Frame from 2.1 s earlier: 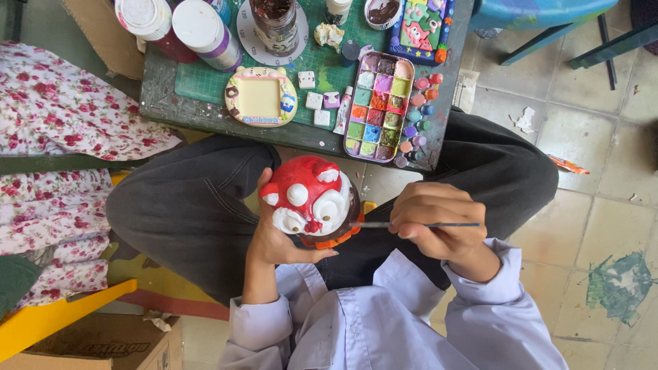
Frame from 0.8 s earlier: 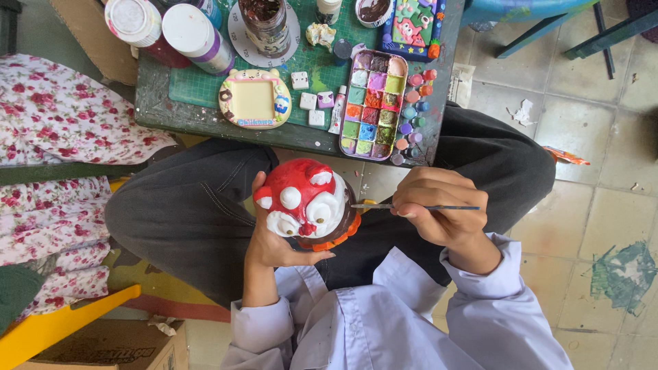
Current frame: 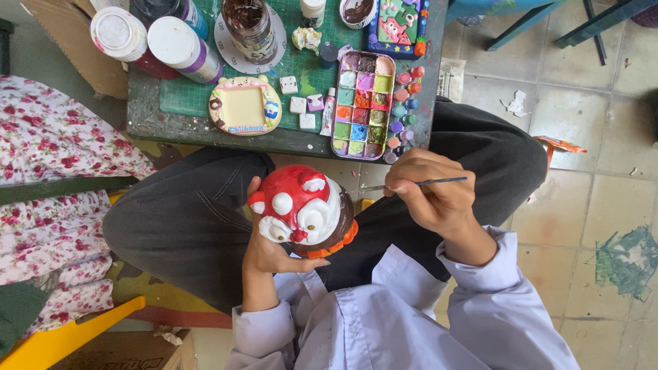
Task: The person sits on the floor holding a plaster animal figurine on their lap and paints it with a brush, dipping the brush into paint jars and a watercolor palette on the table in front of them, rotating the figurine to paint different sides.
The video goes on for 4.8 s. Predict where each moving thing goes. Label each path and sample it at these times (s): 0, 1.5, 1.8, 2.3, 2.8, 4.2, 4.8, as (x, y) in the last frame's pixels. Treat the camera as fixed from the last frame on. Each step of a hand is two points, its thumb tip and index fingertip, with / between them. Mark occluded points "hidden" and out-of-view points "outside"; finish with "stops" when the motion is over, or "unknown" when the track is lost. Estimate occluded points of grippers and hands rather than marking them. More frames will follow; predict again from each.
thin blue-handled paintbrush: (413, 184) (400, 195) (402, 189) (424, 189) (411, 229) (400, 222) (396, 222)
left hand: (325, 264)/(300, 189) (323, 267)/(271, 177) (323, 268)/(273, 176) (317, 272)/(291, 179) (304, 263)/(276, 171) (309, 262)/(300, 181) (311, 262)/(303, 182)
right hand: (391, 181)/(395, 182) (385, 193)/(389, 192) (387, 189)/(393, 189) (421, 185)/(408, 189) (409, 238)/(392, 227) (380, 236)/(384, 217) (373, 240)/(379, 220)

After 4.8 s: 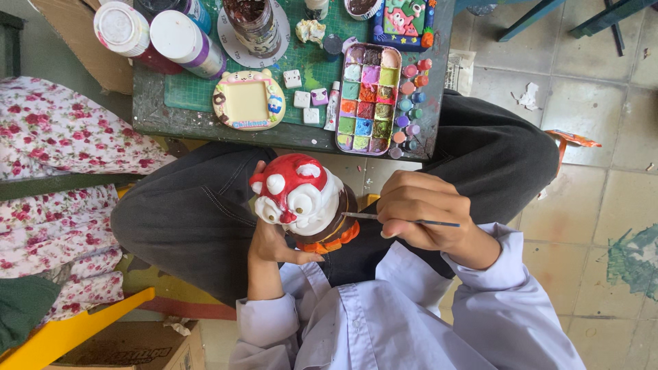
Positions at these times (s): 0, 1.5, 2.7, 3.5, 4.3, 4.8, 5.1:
red and white plaster animal figurine: (305, 202) (310, 208) (340, 223) (334, 162) (315, 173) (324, 189) (326, 190)
thin blue-handled paintbrush: (401, 219) (469, 149) (359, 142) (407, 124) (501, 120) (412, 185) (414, 184)
left hand: (315, 258)/(307, 178) (303, 271)/(295, 176) (299, 269)/(326, 181) (278, 194)/(263, 152) (302, 177)/(260, 132) (325, 210)/(298, 157) (333, 218)/(306, 161)
right hand: (377, 237)/(383, 216) (472, 144)/(446, 140) (377, 223)/(357, 156) (369, 160)/(394, 117) (513, 131)/(486, 117) (412, 183)/(400, 180) (417, 187)/(401, 180)

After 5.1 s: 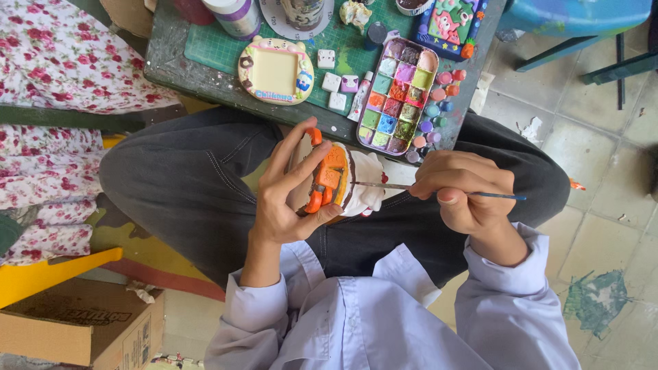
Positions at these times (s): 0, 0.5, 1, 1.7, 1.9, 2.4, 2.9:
red and white plaster animal figurine: (342, 179) (341, 179) (341, 180) (336, 177) (334, 174) (318, 172) (310, 173)
thin blue-handled paintbrush: (440, 190) (436, 189) (430, 194) (495, 117) outside outside outside
left hand: (344, 208)/(327, 146) (344, 211)/(326, 147) (343, 213)/(326, 149) (337, 201)/(318, 141) (335, 194)/(317, 138) (315, 188)/(293, 137) (299, 188)/(278, 132)
right hand: (446, 193)/(424, 183) (433, 192)/(420, 184) (428, 195)/(416, 188) (488, 100)/(456, 114) outside outside outside

